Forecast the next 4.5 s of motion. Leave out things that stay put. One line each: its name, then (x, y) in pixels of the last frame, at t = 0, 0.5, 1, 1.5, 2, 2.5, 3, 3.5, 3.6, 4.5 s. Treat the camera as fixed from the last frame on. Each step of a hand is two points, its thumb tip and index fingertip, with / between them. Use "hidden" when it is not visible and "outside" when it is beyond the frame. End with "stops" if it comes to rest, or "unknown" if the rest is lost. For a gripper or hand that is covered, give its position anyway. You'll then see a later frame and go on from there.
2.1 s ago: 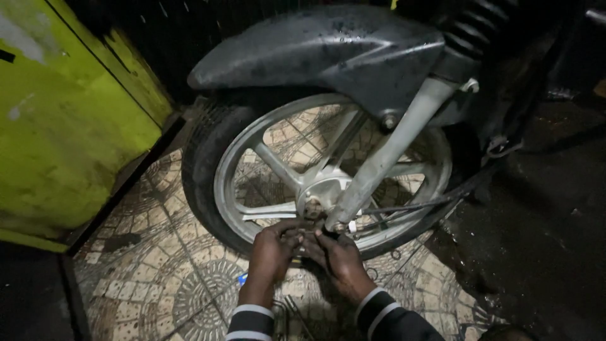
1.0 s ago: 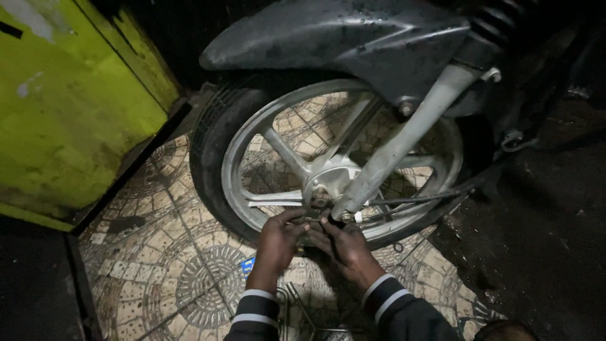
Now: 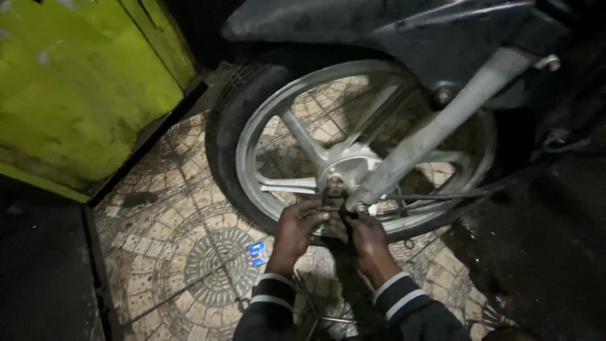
black brake cable with threaded rod end: (424, 197) (428, 191) (429, 191) (425, 190) (425, 192) (425, 192) (411, 188) (412, 193) (416, 193) (431, 192)
left hand: (329, 216)/(329, 204) (328, 210)/(326, 198) (325, 210)/(322, 195) (328, 207)/(324, 196) (328, 209)/(323, 195) (331, 207)/(324, 197) (318, 213)/(314, 194) (302, 212)/(308, 204) (305, 209)/(311, 202) (336, 207)/(330, 197)
right hand: (339, 216)/(341, 213) (346, 233)/(340, 229) (346, 237)/(333, 226) (347, 230)/(340, 227) (348, 207)/(345, 209) (342, 208)/(341, 208) (343, 228)/(334, 224) (303, 221)/(295, 207) (299, 210)/(295, 203) (330, 229)/(335, 221)

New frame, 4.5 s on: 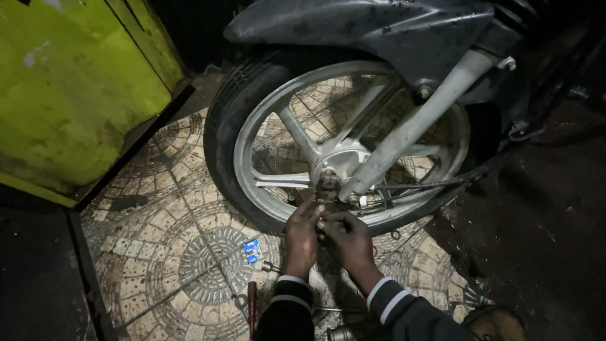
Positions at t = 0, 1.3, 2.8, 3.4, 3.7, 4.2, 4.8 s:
black brake cable with threaded rod end: (415, 186) (411, 191) stops
left hand: (327, 204)/(320, 195) (329, 210)/(321, 198) (304, 208)/(302, 194) (304, 210)/(300, 195) (299, 208)/(299, 198) (295, 218)/(297, 200) (293, 221)/(297, 202)
right hand: (322, 226)/(326, 218) (333, 217)/(321, 208) (333, 211)/(326, 207) (332, 211)/(323, 208) (331, 207)/(322, 208) (331, 207)/(323, 208) (334, 212)/(326, 209)

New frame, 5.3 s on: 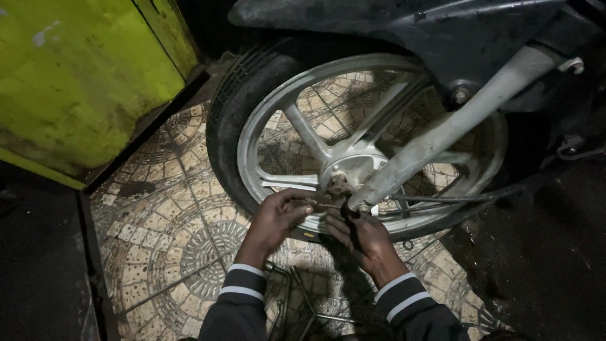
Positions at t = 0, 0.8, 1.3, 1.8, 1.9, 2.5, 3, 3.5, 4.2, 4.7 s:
left hand: (315, 210)/(318, 193) (323, 214)/(320, 194) (328, 213)/(324, 196) (335, 210)/(328, 195) (339, 213)/(331, 197) (331, 210)/(332, 200) (333, 212)/(331, 200) (331, 213)/(331, 201) (332, 214)/(326, 203) (291, 232)/(297, 223)
right hand: (347, 211)/(339, 207) (348, 213)/(337, 208) (346, 212)/(337, 209) (344, 209)/(339, 209) (344, 207)/(341, 209) (332, 211)/(330, 202) (348, 213)/(343, 203) (339, 216)/(333, 207) (344, 215)/(338, 209) (347, 213)/(337, 212)

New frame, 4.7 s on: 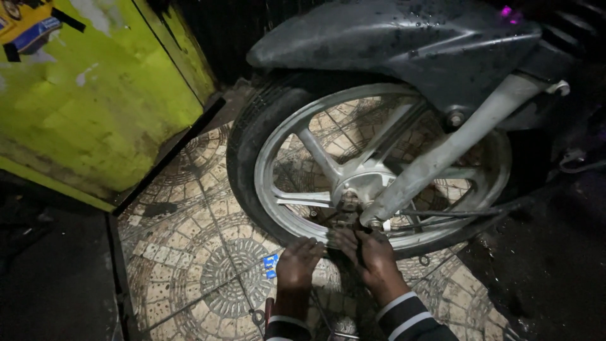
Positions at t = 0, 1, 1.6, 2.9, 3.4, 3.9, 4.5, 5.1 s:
small metal adjuster nut: hidden (327, 221) (328, 224) (327, 225) (314, 221) (317, 221) (322, 226) (323, 228)
left hand: (300, 248)/(307, 239) (323, 225)/(322, 221) (327, 225)/(326, 221) (328, 228)/(324, 218) (308, 226)/(308, 214) (308, 222)/(306, 213) (322, 229)/(329, 217) (322, 230)/(326, 219)
right hand: (355, 228)/(344, 227) (353, 230)/(343, 227) (351, 227)/(340, 228) (352, 230)/(341, 228) (345, 247)/(344, 232) (353, 228)/(348, 227) (351, 229)/(347, 230) (350, 233)/(343, 228)

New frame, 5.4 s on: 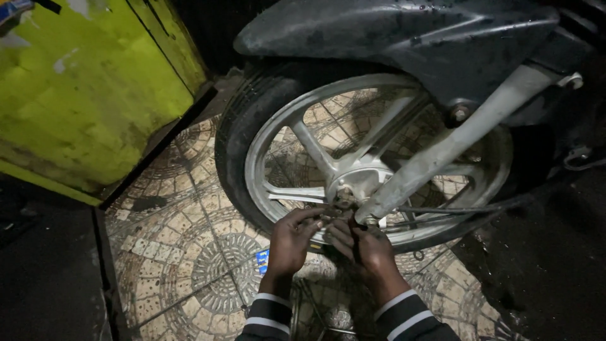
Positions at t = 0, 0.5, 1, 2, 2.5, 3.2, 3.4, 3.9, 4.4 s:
left hand: (317, 224)/(324, 211) (326, 225)/(329, 215) (332, 223)/(331, 211) (308, 230)/(303, 218) (310, 225)/(315, 211) (320, 228)/(318, 214) (321, 226)/(321, 212) stops

